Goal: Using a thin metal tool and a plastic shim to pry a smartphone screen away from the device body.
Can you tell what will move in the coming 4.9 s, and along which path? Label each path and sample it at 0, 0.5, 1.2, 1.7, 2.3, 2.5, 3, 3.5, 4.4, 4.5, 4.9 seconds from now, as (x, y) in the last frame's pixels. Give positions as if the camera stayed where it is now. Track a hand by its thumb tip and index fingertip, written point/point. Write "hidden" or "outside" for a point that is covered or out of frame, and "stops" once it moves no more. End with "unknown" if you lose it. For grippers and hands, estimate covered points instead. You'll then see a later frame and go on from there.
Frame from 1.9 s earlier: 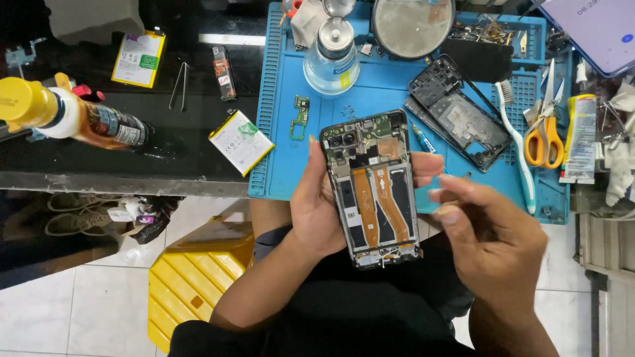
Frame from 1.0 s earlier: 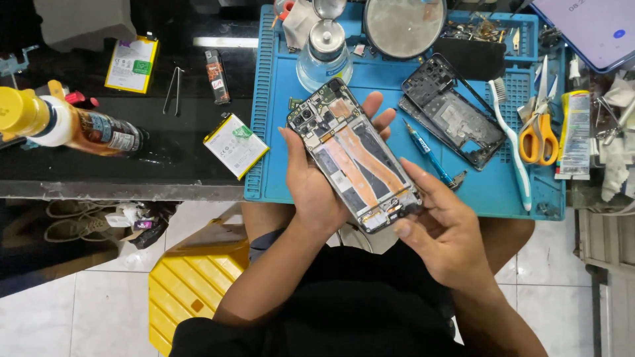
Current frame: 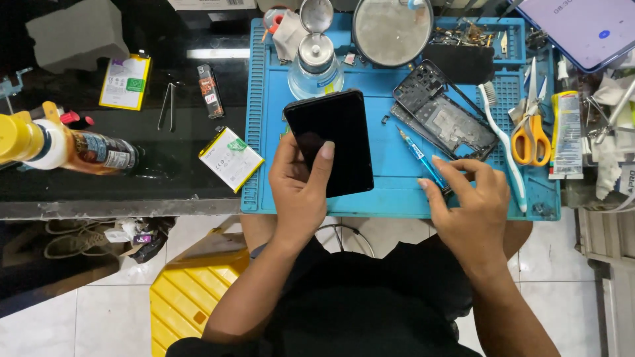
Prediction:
disassembled smartphone with black screen: (332, 145) (321, 148) (317, 142) (357, 157) (377, 165) (373, 168) (367, 173) (355, 171) (334, 169) stops
blue-handled precision knife: (425, 162) (491, 151) (504, 187) (500, 177) (503, 154) stops
thin black plastic shim sheet: (458, 64) (458, 64) (458, 64) (458, 64) (458, 64) (458, 64) (458, 64) (458, 64) (456, 64) (461, 62) outside
left hand: (327, 148)/(319, 131) (320, 147)/(306, 132) (316, 141)/(300, 130) (354, 161)/(333, 134) (368, 178)/(352, 148) (372, 179)/(350, 146) (393, 179)/(359, 177) (390, 170)/(340, 161) (334, 160)/(276, 135) (338, 162)/(280, 135) (335, 163)/(273, 137)
right hand: (425, 179)/(435, 159) (496, 163)/(506, 149) (504, 203)/(517, 194) (489, 191)/(513, 172) (411, 161)/(432, 163) (408, 166)/(431, 167) (404, 171)/(417, 177) (409, 178)/(420, 177) (466, 74)/(472, 45) (470, 74)/(481, 45) (532, 37)/(541, 28)

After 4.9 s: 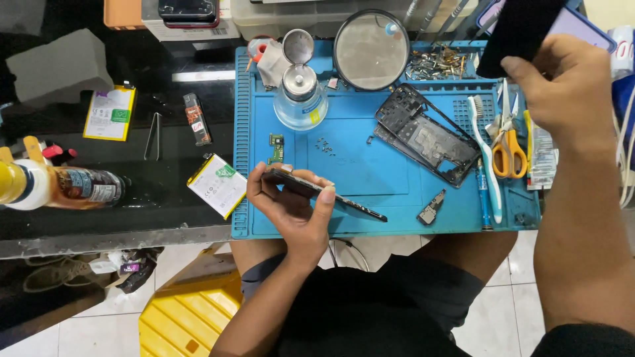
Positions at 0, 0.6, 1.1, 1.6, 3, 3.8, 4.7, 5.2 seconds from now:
disassembled smartphone with black screen: (324, 195) (328, 194) (331, 193) (344, 188) (352, 189) (354, 190) (356, 191) (353, 182)
thin black plastic shim sheet: (523, 25) (416, 56) (329, 18) (308, 18) (311, 36) (308, 18) (307, 28) (395, 58)
left hand: (327, 189)/(265, 167) (332, 187)/(272, 164) (340, 190)/(276, 162) (328, 182)/(289, 159) (339, 184)/(308, 164) (341, 185)/(308, 163) (343, 184)/(312, 163) (343, 177)/(314, 152)
right hand: (504, 62)/(512, 54) (372, 96)/(374, 72) (312, 64)/(317, 49) (310, 60)/(333, 68) (304, 62)/(327, 70) (308, 63)/(334, 76) (310, 64)/(325, 78) (357, 104)/(358, 104)

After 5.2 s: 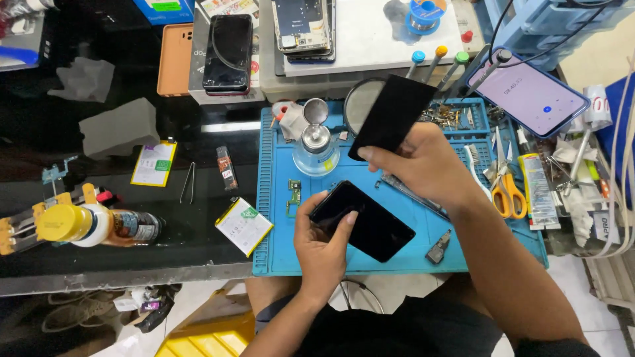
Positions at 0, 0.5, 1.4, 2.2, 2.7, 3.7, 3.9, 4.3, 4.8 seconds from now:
disassembled smartphone with black screen: (362, 221) (369, 206) (374, 211) (369, 211) (366, 211) (368, 214) (369, 217) (373, 217) (378, 219)
thin black plastic shim sheet: (393, 119) (451, 147) (451, 181) (438, 188) (431, 200) (434, 204) (439, 201) (440, 203) (434, 210)
left hand: (353, 217)/(327, 194) (364, 204)/(335, 178) (365, 208)/(346, 179) (362, 208)/(342, 181) (355, 206)/(338, 181) (359, 213)/(343, 190) (362, 216)/(346, 193) (364, 224)/(350, 202) (366, 224)/(353, 216)
right hand: (363, 155)/(364, 155) (410, 176)/(410, 167) (404, 203)/(404, 199) (394, 198)/(392, 197) (387, 193)/(385, 196) (388, 197)/(386, 199) (388, 201)/(390, 200) (389, 205)/(390, 198) (382, 213)/(388, 205)

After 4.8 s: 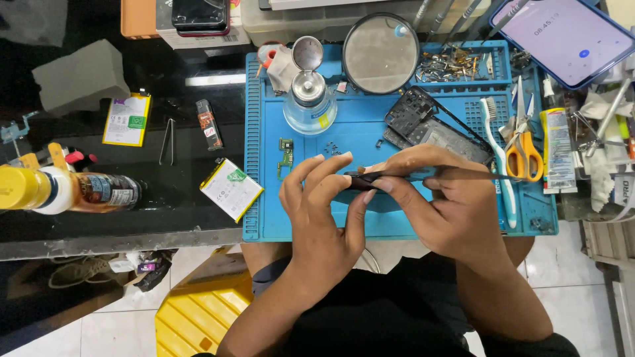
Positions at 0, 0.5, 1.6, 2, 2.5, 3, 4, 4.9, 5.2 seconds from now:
disassembled smartphone with black screen: (377, 186) (368, 189) (365, 188) (360, 169) (381, 180) (393, 168) (395, 175) (405, 182) (405, 183)
thin black plastic shim sheet: (444, 177) (442, 156) (343, 29) (450, 76) (531, 106) (542, 84) (513, 85) (543, 103) (543, 104)
left hand: (363, 192)/(348, 183) (390, 198)/(339, 179) (353, 183)/(313, 153) (325, 176)/(302, 160) (335, 185)/(314, 172) (333, 175)/(305, 132) (328, 176)/(330, 145) (334, 181)/(337, 144) (333, 184)/(336, 145)
right hand: (382, 180)/(389, 170) (381, 178)/(384, 170) (334, 76)/(339, 78) (400, 117)/(402, 112) (457, 148)/(455, 147) (473, 112)/(475, 112) (467, 114)/(471, 119) (500, 123)/(500, 128) (499, 125)/(499, 123)

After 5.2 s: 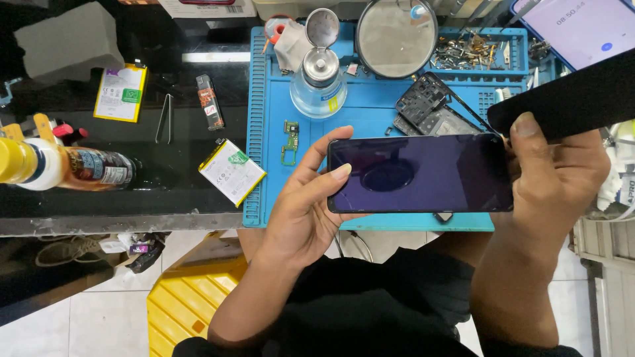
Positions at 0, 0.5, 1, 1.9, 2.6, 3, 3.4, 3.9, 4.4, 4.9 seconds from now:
disassembled smartphone with black screen: (420, 175) (396, 147) (357, 122) (393, 186) (383, 163) (364, 169) (354, 163) (356, 169) (361, 164) (359, 160)
thin black plastic shim sheet: (573, 97) (566, 117) (547, 128) (510, 109) (469, 121) (451, 136) (514, 73) (365, 22) (339, 20) (329, 15)
left hand: (346, 172)/(349, 131) (361, 166)/(347, 138) (341, 143)/(325, 123) (373, 182)/(384, 158) (326, 161)/(257, 135) (369, 162)/(307, 128) (365, 153)/(306, 119) (365, 163)/(308, 127) (343, 155)/(305, 128) (333, 152)/(300, 127)
right hand: (523, 118)/(522, 115) (502, 128)/(494, 152) (485, 134)/(489, 127) (485, 151)/(468, 129) (423, 179)/(435, 164) (400, 192)/(416, 175) (448, 124)/(462, 106) (341, 46)/(348, 48) (332, 45)/(359, 60) (328, 46)/(343, 56)

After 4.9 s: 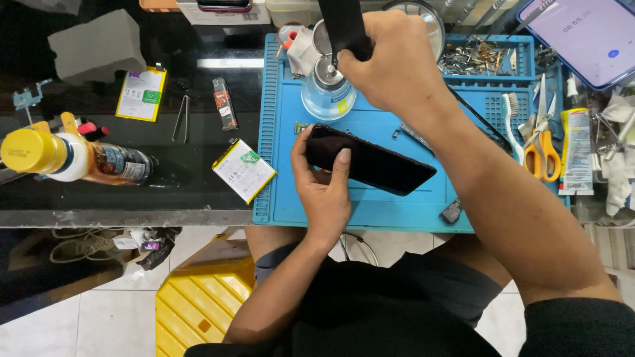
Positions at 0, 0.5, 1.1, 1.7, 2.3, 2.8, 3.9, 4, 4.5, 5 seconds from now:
thin black plastic shim sheet: (343, 22) (360, 23) (431, 113) (425, 116) (418, 126) (405, 133) (408, 34) (378, 29) (347, 21) (434, 91)
left hand: (344, 152)/(313, 128) (335, 153)/(306, 133) (333, 157)/(304, 138) (332, 158)/(303, 139) (332, 160)/(303, 141) (332, 158)/(305, 140) stops
right hand: (341, 51)/(356, 60) (347, 51)/(364, 65) (402, 147)/(406, 141) (399, 148)/(410, 150) (396, 151)/(403, 144) (384, 151)/(389, 139) (380, 60)/(390, 52) (356, 53)/(374, 62) (340, 50)/(360, 61) (406, 137)/(407, 123)

